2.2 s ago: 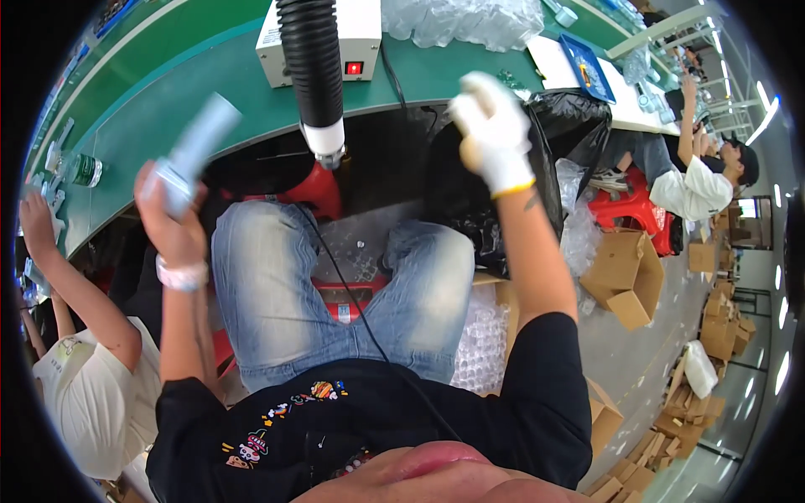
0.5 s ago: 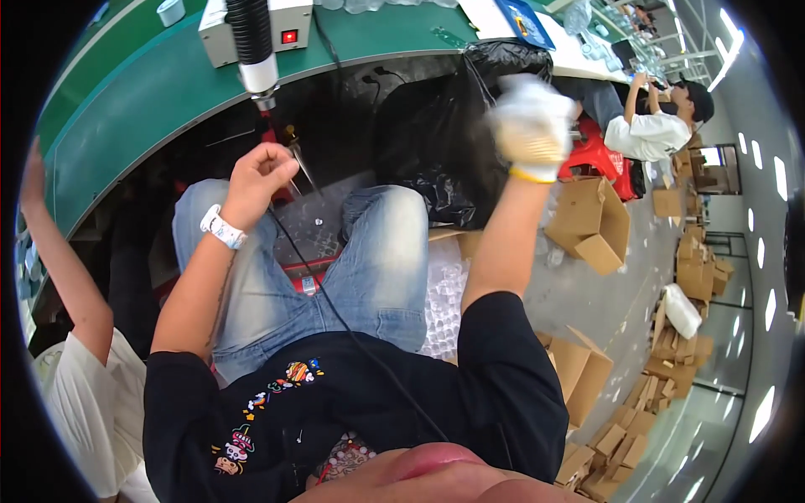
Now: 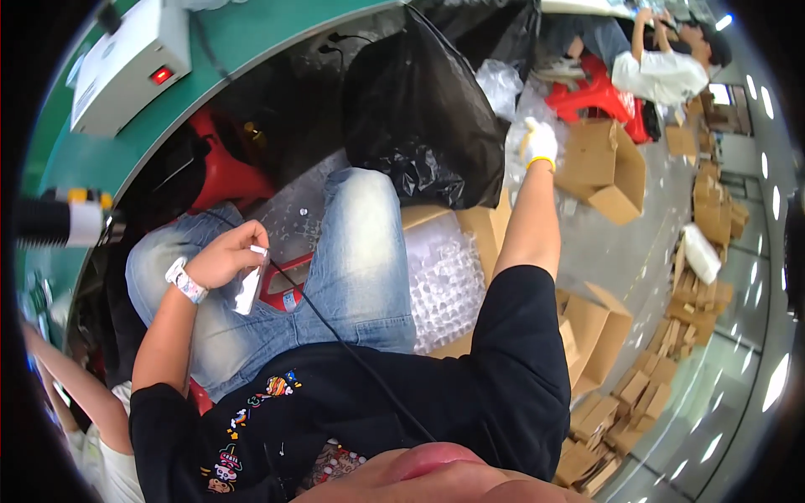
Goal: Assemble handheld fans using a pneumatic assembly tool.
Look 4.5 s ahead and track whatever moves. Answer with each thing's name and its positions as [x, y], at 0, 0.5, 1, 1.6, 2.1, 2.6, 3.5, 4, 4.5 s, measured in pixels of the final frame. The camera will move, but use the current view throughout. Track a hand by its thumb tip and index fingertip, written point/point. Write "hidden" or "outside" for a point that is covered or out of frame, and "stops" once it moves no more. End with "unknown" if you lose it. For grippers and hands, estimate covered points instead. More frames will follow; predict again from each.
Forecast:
clear plastic handle cover: [250, 279] [272, 254] [291, 254] hidden hidden hidden hidden hidden hidden
clear plastic wrapper: [522, 136] [550, 194] [547, 166] [537, 251] [572, 291] [491, 123] hidden hidden hidden
black trash bag: [434, 113] [434, 113] [434, 113] [470, 122] [490, 150] [471, 123] [502, 115] [468, 133] [468, 133]
left hand: [265, 258]/[263, 250] [294, 230]/[301, 224] [327, 231]/[335, 226] [488, 177]/[510, 143] [472, 205]/[467, 196] [464, 267]/[460, 261] [482, 241]/[480, 233] [322, 211]/[328, 200] [233, 210]/[233, 207]
right hand: [524, 131]/[527, 121] [557, 183]/[556, 180] [561, 143]/[565, 144] [551, 238]/[549, 239] [589, 272]/[581, 277] [495, 133]/[497, 119] [566, 148]/[586, 148] [621, 93]/[606, 73] [321, 186]/[341, 166]

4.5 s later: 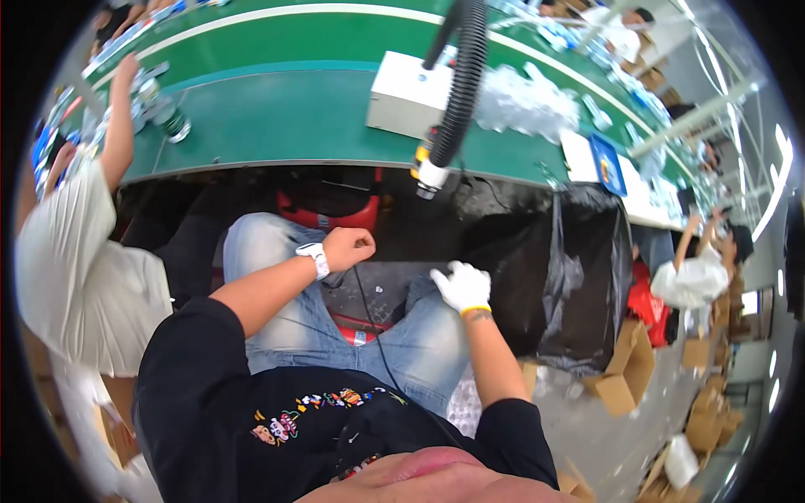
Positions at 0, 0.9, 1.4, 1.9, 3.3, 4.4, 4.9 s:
clear plastic handle cover: hidden hidden hidden hidden hidden [369, 323] [338, 206]
left hand: [372, 248]/[370, 246] [369, 255]/[366, 253] [382, 265]/[384, 249] [396, 285]/[395, 264] [431, 334]/[430, 328] [417, 293]/[409, 299] [313, 165]/[330, 166]
right hand: [436, 275]/[452, 270] [434, 284]/[452, 285] [502, 243]/[450, 198] [458, 251]/[384, 213] [499, 243]/[471, 208] [431, 248]/[382, 232] [495, 268]/[467, 267]

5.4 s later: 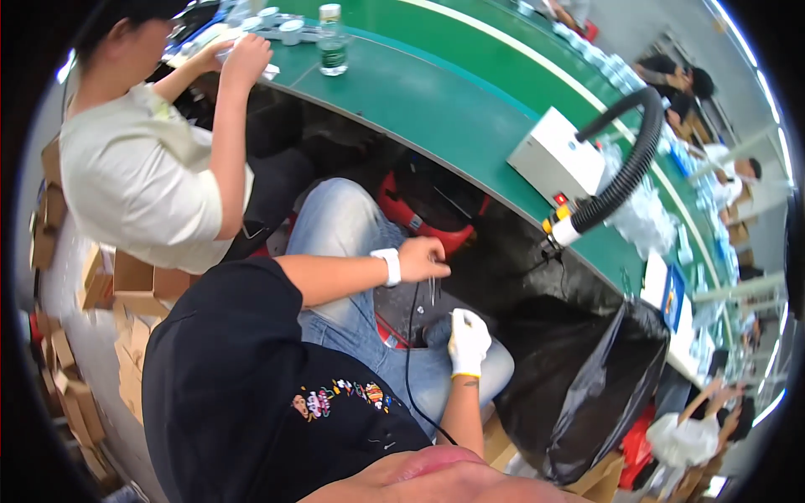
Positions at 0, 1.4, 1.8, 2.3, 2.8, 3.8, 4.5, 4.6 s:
light blue handheld fan: hidden hidden hidden [228, 62] [228, 62] [228, 62] [449, 103] [469, 167]
clear plastic handle cover: [434, 284] [535, 326] [528, 330] [528, 334] [525, 328] [539, 321] [484, 302] [484, 295]
left hand: [449, 270]/[441, 256] [461, 125]/[454, 98] [459, 126]/[452, 97] [459, 125]/[451, 100] [452, 128]/[446, 98] [437, 176]/[440, 154] [454, 115]/[451, 105] [474, 188]/[480, 182]
right hand: [457, 312]/[464, 312] [518, 333]/[528, 326] [515, 335]/[523, 330] [515, 338]/[522, 338] [511, 331]/[522, 330] [510, 312]/[522, 300] [458, 318]/[476, 289] [458, 307]/[483, 282]

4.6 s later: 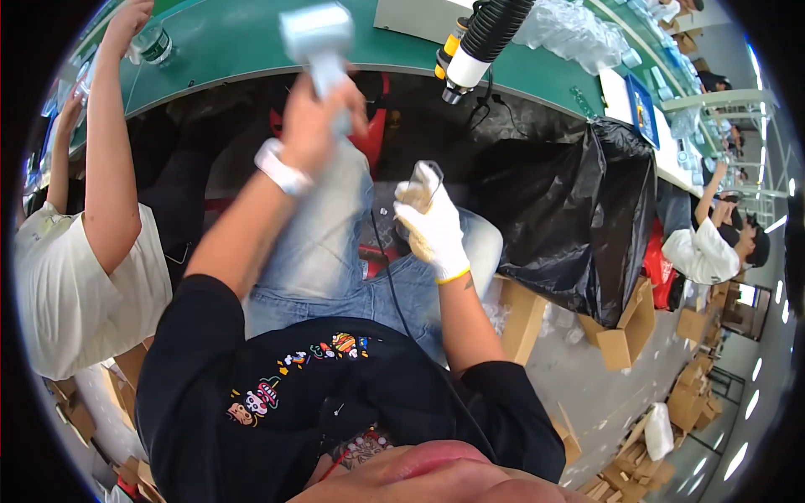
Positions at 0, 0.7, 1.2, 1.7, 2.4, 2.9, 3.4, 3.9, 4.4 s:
light blue handheld fan: [324, 60] [400, 123] [380, 125] [414, 175] [372, 172] [380, 196] [401, 269] outside outside
clear plastic handle cover: [424, 182] [404, 187] [397, 178] [399, 178] [404, 176] [408, 188] [418, 265] outside hidden
left hand: [346, 77]/[352, 67] [416, 146]/[404, 123] [396, 142]/[379, 119] [397, 168]/[387, 114] [323, 124]/[356, 92] [368, 194]/[374, 146] [394, 281]/[405, 254] outside outside
right hand: [401, 209]/[417, 168] [395, 205]/[426, 172] [388, 195]/[414, 166] [411, 194]/[426, 163] [425, 190]/[427, 145] [415, 233]/[433, 163] [401, 276]/[402, 249] [539, 33]/[552, 29] [535, 118]/[542, 104]

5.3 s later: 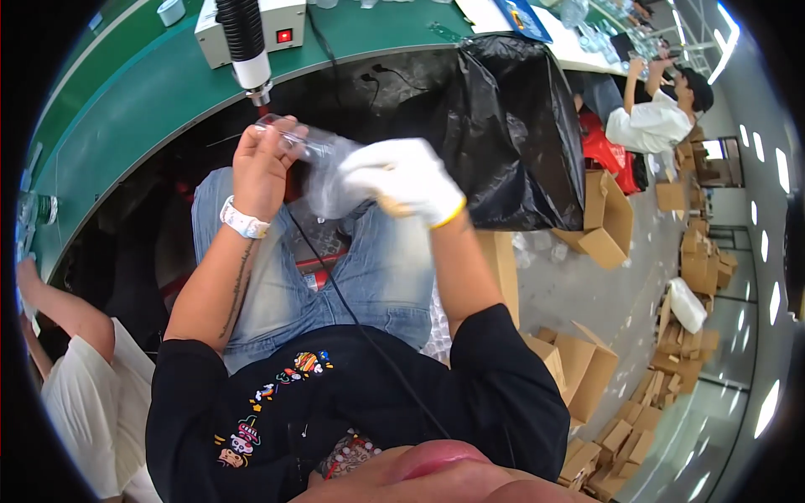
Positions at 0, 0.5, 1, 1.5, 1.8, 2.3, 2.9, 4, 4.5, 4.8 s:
light blue handheld fan: hidden hidden hidden hidden hidden [244, 147] [265, 111] [261, 186] [284, 242] [316, 244]
clear plastic handle cover: [292, 138] [311, 147] [313, 105] [356, 153] [377, 176] [322, 127] [316, 166] [301, 172] [335, 231] [358, 233]
clear plastic wrapper: [331, 179] [529, 139] hidden hidden hidden hidden hidden hidden hidden hidden
left hand: [278, 131]/[279, 129] [286, 127]/[289, 126] [276, 146]/[253, 116] [211, 126]/[198, 112] [110, 89]/[89, 91] [237, 131]/[247, 117] [285, 112]/[262, 96] [249, 163]/[254, 137] [304, 250]/[286, 205] [337, 259]/[316, 230]
right hand: [371, 171]/[366, 158] [531, 177]/[542, 163] [280, 173]/[278, 125] [355, 149]/[362, 114] [366, 197]/[362, 171] [307, 165]/[309, 120] [310, 188]/[325, 144] [314, 197]/[319, 132] [341, 245]/[321, 203] [349, 246]/[344, 221]

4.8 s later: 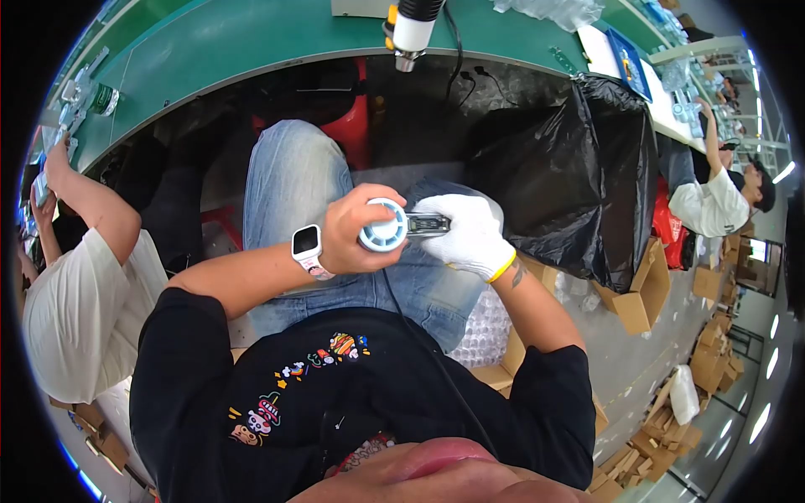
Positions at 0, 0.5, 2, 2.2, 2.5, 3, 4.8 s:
light blue handheld fan: [395, 226] outside outside outside hidden hidden hidden
light blue handheld fan: hidden hidden hidden hidden hidden [72, 126] [399, 114]
clear plastic handle cover: [428, 225] outside hidden hidden hidden hidden hidden
clear plastic handle cover: hidden hidden [352, 98] [411, 137] [365, 138] [371, 110] [422, 142]
clear plastic wrapper: hidden hidden [427, 161] [630, 149] [598, 168] hidden hidden
left hand: [399, 244]/[391, 211] outside [349, 82]/[356, 69] [394, 105]/[401, 96] [371, 94]/[380, 99] [379, 105]/[374, 98] [408, 96]/[392, 62]
right hand: [414, 235]/[414, 208] outside [480, 159]/[477, 148] [614, 154]/[620, 151] [608, 185]/[622, 184] [384, 137]/[400, 94] [436, 135]/[402, 120]

